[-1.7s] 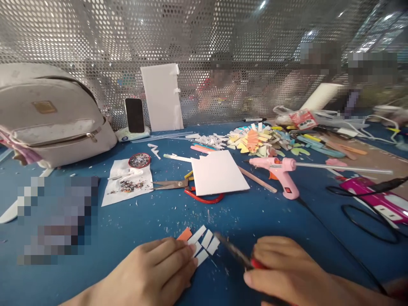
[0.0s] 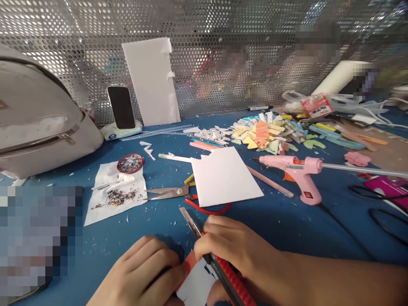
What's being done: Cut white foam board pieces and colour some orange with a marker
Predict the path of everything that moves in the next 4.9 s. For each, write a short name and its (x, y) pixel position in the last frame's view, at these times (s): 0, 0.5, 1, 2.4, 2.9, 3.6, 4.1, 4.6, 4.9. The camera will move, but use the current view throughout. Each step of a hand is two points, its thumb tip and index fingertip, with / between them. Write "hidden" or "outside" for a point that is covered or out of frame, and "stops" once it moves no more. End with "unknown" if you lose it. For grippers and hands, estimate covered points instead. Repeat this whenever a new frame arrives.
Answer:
red utility knife: (226, 274) (233, 278) (240, 292) (259, 283) (249, 278) (268, 287) (235, 254) (240, 290) (196, 243)
small white foam offcuts: (210, 269) (212, 269) hidden (218, 268) (217, 269) (215, 254) (214, 259) (203, 250) (173, 227)
right hand: (197, 295)/(197, 264) (202, 305)/(203, 265) (214, 288)/(216, 286) (229, 283)/(227, 271) (220, 283)/(213, 271) (219, 261)/(216, 253) (188, 227)/(185, 219) (199, 245)/(201, 238) (174, 217)/(172, 217)

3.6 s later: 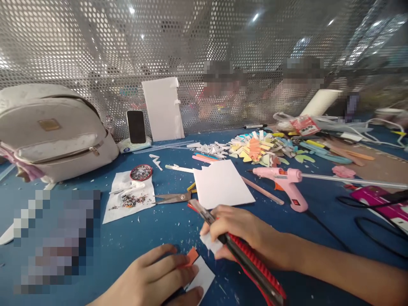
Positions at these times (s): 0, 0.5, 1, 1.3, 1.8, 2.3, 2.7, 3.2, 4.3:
red utility knife: (245, 255) (222, 230) (227, 262) (196, 232) (197, 222) (205, 144) (215, 162) (264, 254) (239, 255)
small white foam offcuts: (211, 241) (210, 245) (202, 239) (178, 222) (175, 213) hidden hidden hidden hidden
left hand: (191, 299)/(202, 288) outside/(202, 301) outside outside outside/(201, 303) outside/(201, 305) outside/(202, 300) outside/(206, 241) outside/(209, 259)
right hand: (215, 249)/(212, 242) (190, 220)/(188, 214) (199, 237)/(201, 232) (179, 216)/(177, 215) (175, 212)/(175, 207) (198, 137)/(200, 132) (202, 161)/(203, 154) (262, 252)/(297, 257) (245, 200)/(219, 185)

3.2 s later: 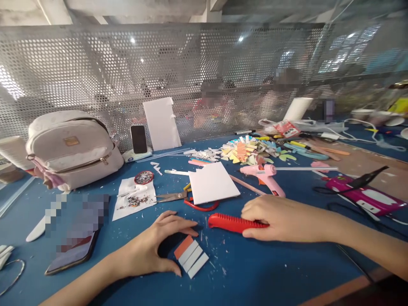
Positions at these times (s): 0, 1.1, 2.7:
red utility knife: (237, 224) (221, 230) hidden
notched white foam board sheet: (213, 184) (207, 183) (192, 221)
left hand: (185, 280)/(197, 224) (187, 297)/(199, 236) (169, 240)/(171, 227)
right hand: (242, 230)/(268, 230) (232, 194)/(209, 182) (216, 224)/(202, 191)

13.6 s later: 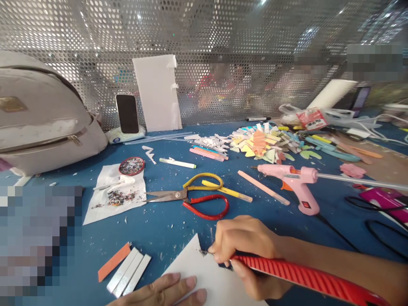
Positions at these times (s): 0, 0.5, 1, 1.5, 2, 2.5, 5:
red utility knife: (296, 274) (337, 268) (293, 294) outside outside outside outside
notched white foam board sheet: (210, 279) (226, 305) outside outside outside outside hidden
right hand: (235, 260)/(223, 266) (242, 246)/(231, 255) (205, 263)/(207, 266) (209, 270)/(207, 276) (201, 273)/(201, 291) (201, 282)/(205, 295) (223, 286)/(225, 295)

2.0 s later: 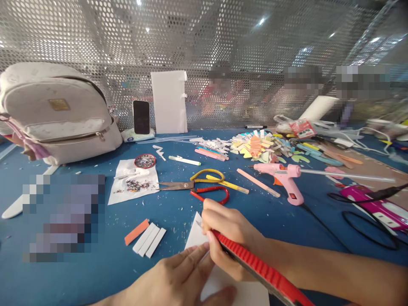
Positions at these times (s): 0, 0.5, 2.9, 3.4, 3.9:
red utility knife: (258, 268) (272, 269) (290, 256) (346, 229) (264, 197)
notched white foam board sheet: (224, 274) (224, 274) hidden hidden (227, 263)
right hand: (210, 232)/(211, 243) (211, 235)/(215, 243) (227, 242)/(228, 245) (257, 197)/(246, 205) (254, 220)/(255, 224)

